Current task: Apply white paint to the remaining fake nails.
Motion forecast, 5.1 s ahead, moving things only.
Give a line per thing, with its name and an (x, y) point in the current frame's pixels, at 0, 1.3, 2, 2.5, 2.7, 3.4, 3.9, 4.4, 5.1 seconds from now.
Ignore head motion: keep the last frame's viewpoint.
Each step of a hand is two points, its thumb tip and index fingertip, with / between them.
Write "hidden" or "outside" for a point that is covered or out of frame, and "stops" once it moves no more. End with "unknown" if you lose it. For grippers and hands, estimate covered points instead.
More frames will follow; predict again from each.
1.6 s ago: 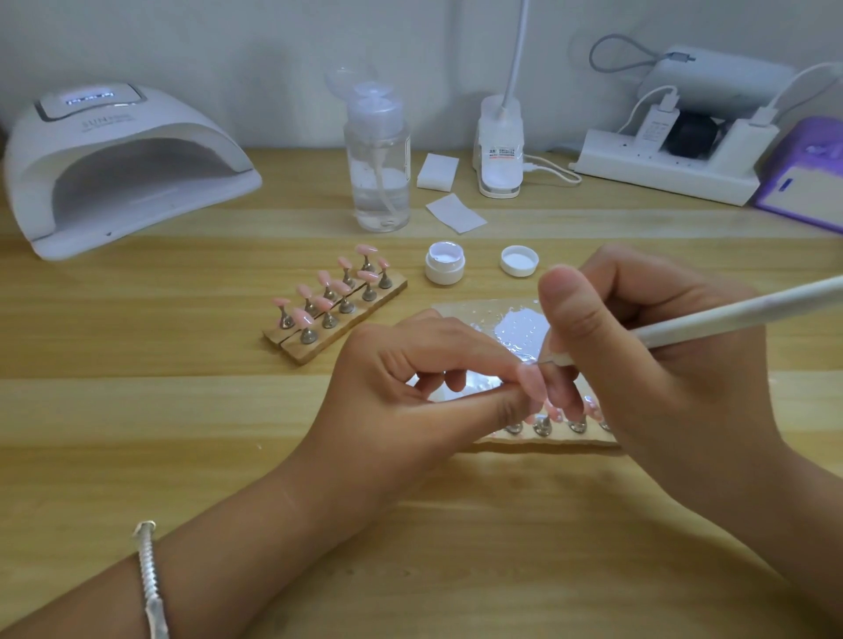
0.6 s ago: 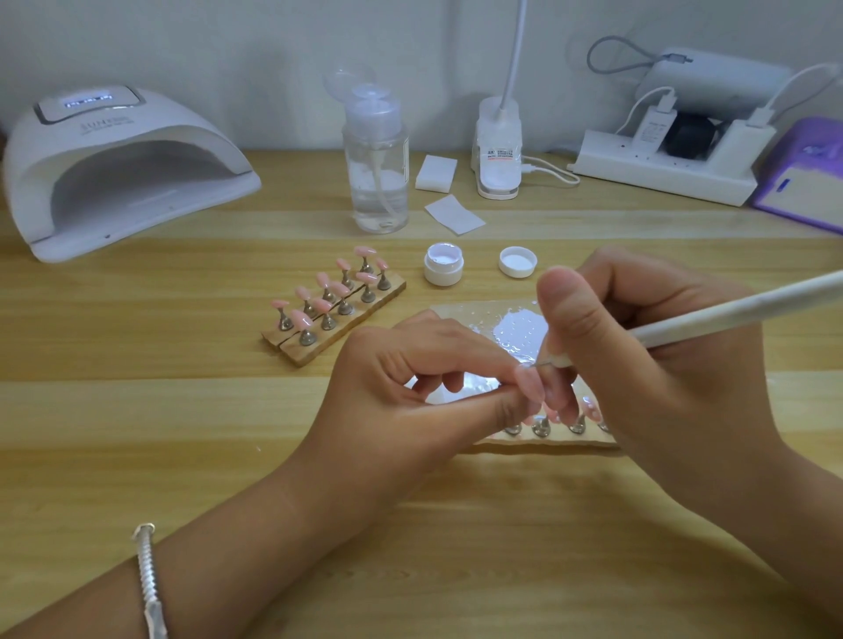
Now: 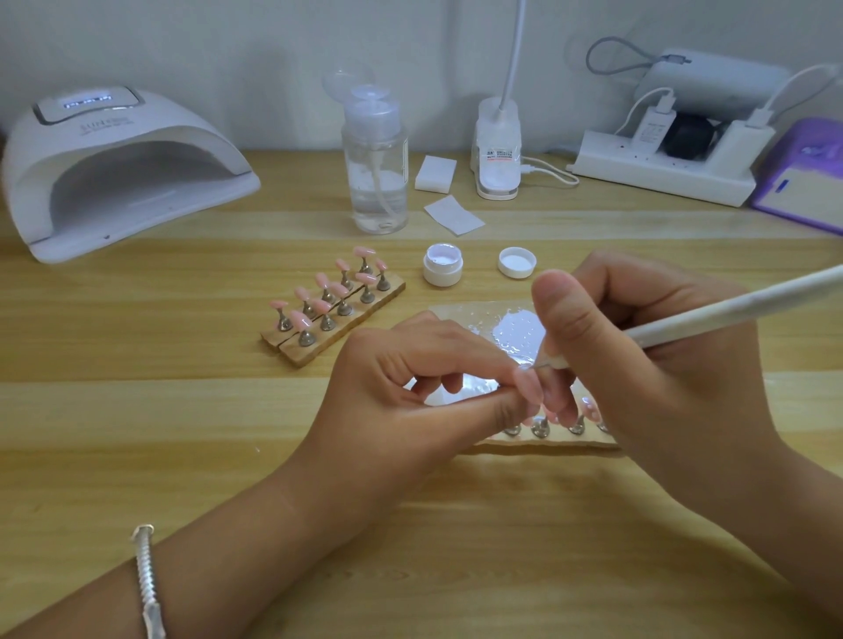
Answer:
white dotting pen: (711, 316) (630, 281) (627, 281) (643, 277) (684, 253) (723, 332) (711, 330) (705, 330) (702, 330)
pink fake nail on metal stand: (528, 385) (491, 343) (486, 341) (499, 352) (506, 356) (514, 353) stops
left hand: (544, 398)/(545, 392) (491, 355)/(502, 339) (480, 354)/(496, 354) (499, 367)/(510, 353) (504, 373)/(521, 368) (523, 368)/(518, 365) (527, 367)/(532, 366) stops
right hand: (545, 276)/(564, 355) (575, 253)/(571, 313) (572, 255)/(568, 312) (592, 239)/(572, 295) (634, 198)/(563, 244) (553, 271)/(560, 341) (547, 274)/(553, 346) (542, 278)/(552, 347) (538, 275)/(552, 349)

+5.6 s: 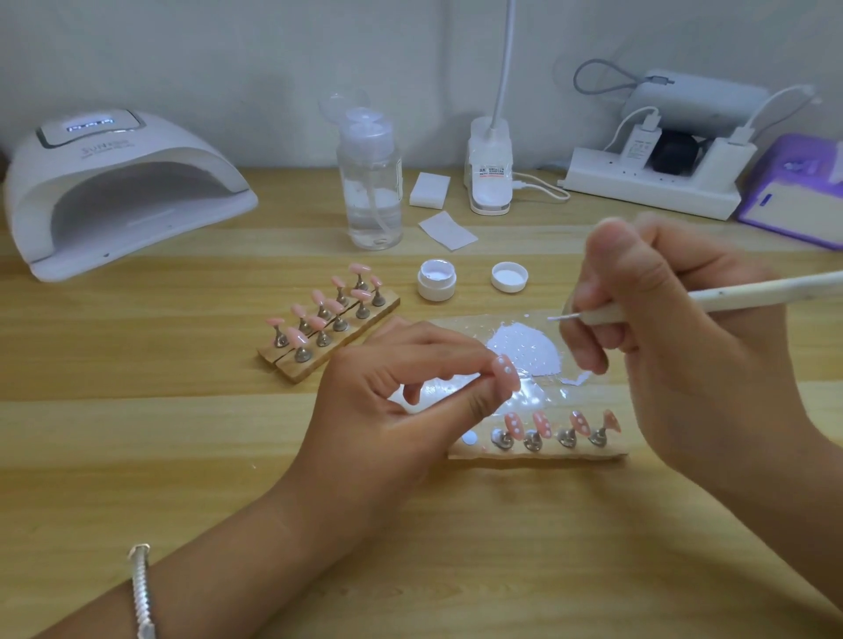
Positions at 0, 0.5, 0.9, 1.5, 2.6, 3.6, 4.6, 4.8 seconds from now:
white dotting pen: (718, 299) (647, 285) (615, 308) (614, 306) (646, 297) (688, 289) (683, 345) (681, 345)
pink fake nail on metal stand: (506, 373) (497, 363) (495, 358) (487, 355) (491, 360) (497, 369) stops
left hand: (513, 379)/(516, 387) (502, 375)/(509, 374) (504, 372)/(507, 371) (486, 370)/(496, 358) (493, 376)/(499, 365) (507, 383)/(511, 385) (510, 387)/(514, 376) (514, 386)/(518, 373)
right hand: (603, 226)/(601, 311) (591, 234)/(559, 313) (557, 275)/(549, 337) (556, 272)/(549, 332) (591, 253)/(563, 311) (594, 242)/(571, 287) (527, 294)/(531, 364) (535, 295)/(530, 362)

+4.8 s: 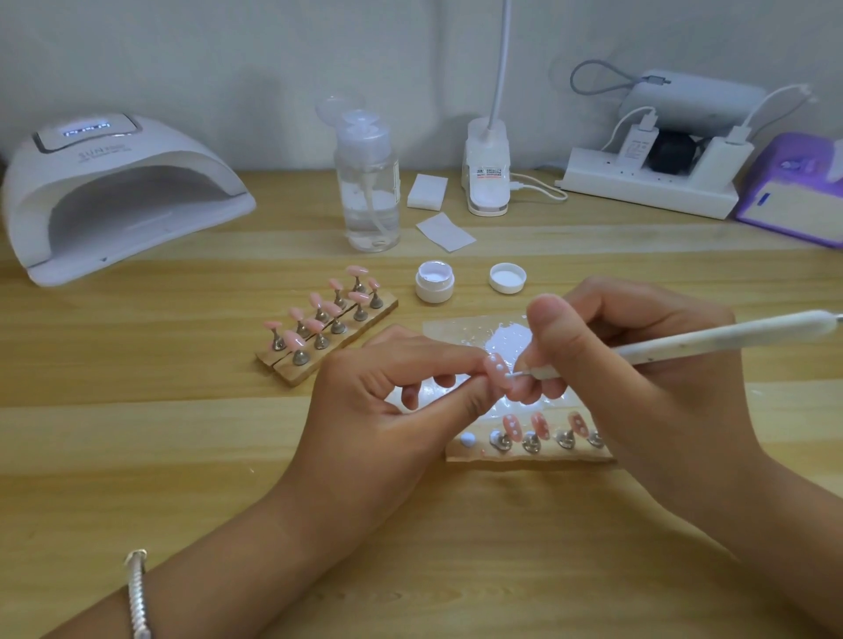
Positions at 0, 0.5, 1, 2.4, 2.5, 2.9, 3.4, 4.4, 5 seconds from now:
white dotting pen: (678, 347) (675, 345) (674, 346) (697, 317) (726, 279) (705, 253) (726, 307) (654, 348) (670, 319)
creased white wipe: hidden hidden hidden hidden hidden (696, 321) (696, 328) (521, 345) (532, 350)
left hand: (512, 388)/(515, 375) (502, 384)/(513, 374) (499, 384)/(508, 374) (510, 388)/(511, 382) (505, 385)/(512, 380) (514, 390)/(515, 381) (512, 384)/(519, 360) (505, 377)/(516, 360) (500, 372)/(509, 375)
right hand: (532, 297)/(527, 363) (522, 299)/(524, 362) (525, 304)/(522, 363) (564, 262)/(569, 335) (628, 199)/(610, 287) (625, 241)/(627, 281) (706, 353)/(676, 326) (513, 357)/(547, 333) (526, 341)/(529, 330)

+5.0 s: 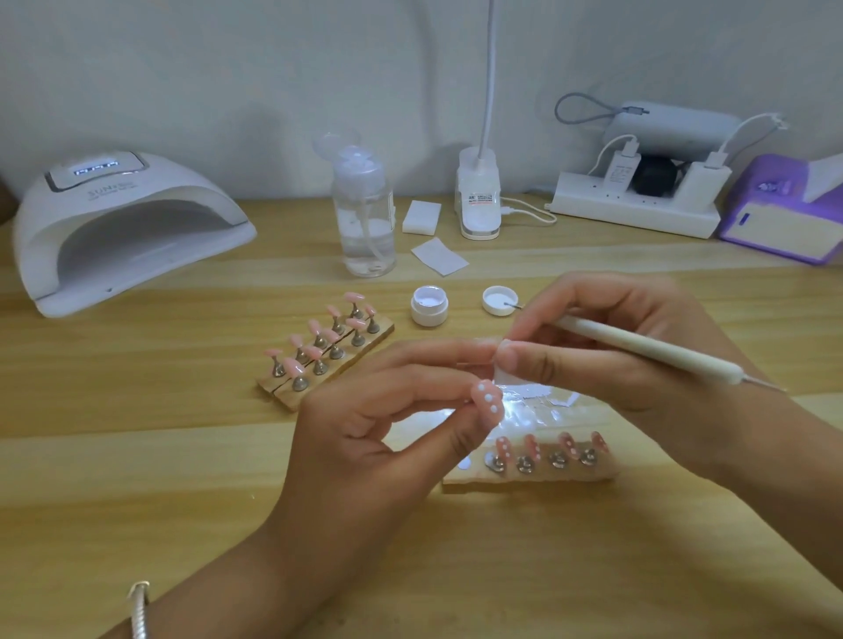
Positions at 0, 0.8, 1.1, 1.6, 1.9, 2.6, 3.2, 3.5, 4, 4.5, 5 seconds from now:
white dotting pen: (645, 347) (639, 377) (630, 388) (630, 393) (628, 393) (626, 397) (623, 396) (618, 394) (617, 386) (684, 280) (653, 316)
pink fake nail on metal stand: (489, 402) (468, 375) (468, 375) (471, 379) (474, 381) (479, 390) (481, 395) (482, 396) (487, 401) (481, 383) (474, 378)
creased white wipe: (516, 379) (519, 387) (515, 393) (513, 400) (517, 399) (523, 398) (524, 400) (525, 399) (526, 391) (623, 275) hidden
left hand: (489, 399)/(498, 401) (470, 377)/(484, 357) (471, 379)/(484, 364) (472, 386)/(486, 370) (479, 385)/(491, 362) (474, 390)/(489, 368) (478, 394)/(497, 372) (477, 397)/(496, 378) (482, 401)/(500, 382) (486, 391)/(500, 378) (488, 402)/(479, 386)
right hand: (512, 368)/(517, 357) (501, 367)/(503, 368) (494, 377)/(498, 376) (491, 391)/(500, 387) (481, 395)/(500, 394) (487, 402)/(498, 401) (491, 406)/(499, 401) (494, 405)/(501, 401) (496, 392)/(506, 394) (620, 270)/(624, 271) (627, 309)/(621, 304)

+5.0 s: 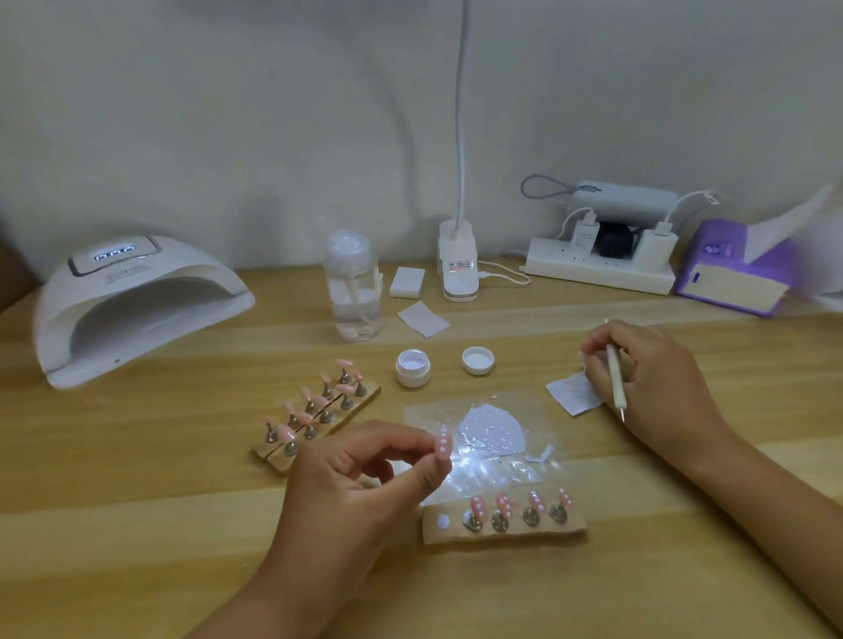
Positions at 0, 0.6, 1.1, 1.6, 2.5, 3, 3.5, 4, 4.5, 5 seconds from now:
white dotting pen: (615, 373) (612, 378) (610, 382) (637, 375) (642, 370) (646, 369) (646, 368) (641, 448) (667, 427) (611, 434)
pink fake nail on metal stand: (444, 444) (447, 455) (440, 451) (445, 478) (448, 510) (445, 508) (444, 509) (449, 528) (457, 537) (457, 537)
wooden holder with polka-dot nails: (504, 523) (504, 523) (504, 523) (504, 523) (504, 523) (504, 523) (504, 523) (510, 538) (520, 547) (519, 548)
left hand: (455, 466)/(449, 450) (456, 481)/(450, 465) (455, 466)/(449, 459) (476, 503)/(453, 494) (468, 538)/(459, 526) (451, 530)/(451, 528) (452, 533)/(453, 526) (463, 554)/(463, 532) (453, 564)/(467, 538) (455, 560)/(468, 538)
right hand: (592, 366)/(586, 363) (588, 372)/(584, 367) (565, 350)/(572, 371) (599, 331)/(589, 358) (601, 328)/(588, 356) (607, 325)/(596, 349) (608, 325)/(597, 350) (595, 397)/(598, 388) (630, 403)/(599, 389) (620, 427)/(588, 421)

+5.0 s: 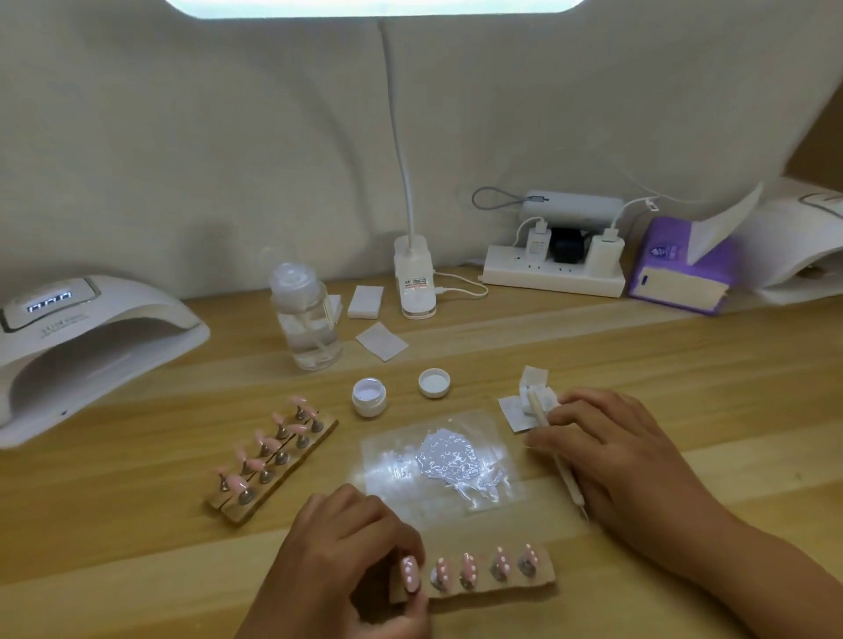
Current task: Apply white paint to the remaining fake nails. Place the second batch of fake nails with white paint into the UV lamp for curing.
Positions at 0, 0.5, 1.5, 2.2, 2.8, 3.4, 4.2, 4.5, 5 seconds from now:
pink fake nail on metal stand: (410, 573) (410, 573) (414, 553) hidden hidden hidden hidden hidden hidden
wooden holder with polka-dot nails: (473, 577) (473, 575) (490, 550) (751, 384) (742, 351) (740, 352) (739, 353) (726, 339) (810, 342)
wooden holder with fake nails: hidden hidden (842, 252) hidden hidden outside outside outside outside
left hand: (409, 597)/(420, 577) (421, 592)/(420, 573) (428, 508)/(431, 570) (737, 391)/(701, 402) (733, 356)/(711, 349) (730, 363)/(707, 355) (731, 358)/(709, 351) (691, 342)/(671, 316) (692, 361)/(681, 360)
right hand: (567, 447)/(539, 439) (577, 451)/(531, 432) (592, 426)/(563, 412) outside (813, 274)/(830, 281) outside outside (833, 319)/(819, 328) (812, 363)/outside

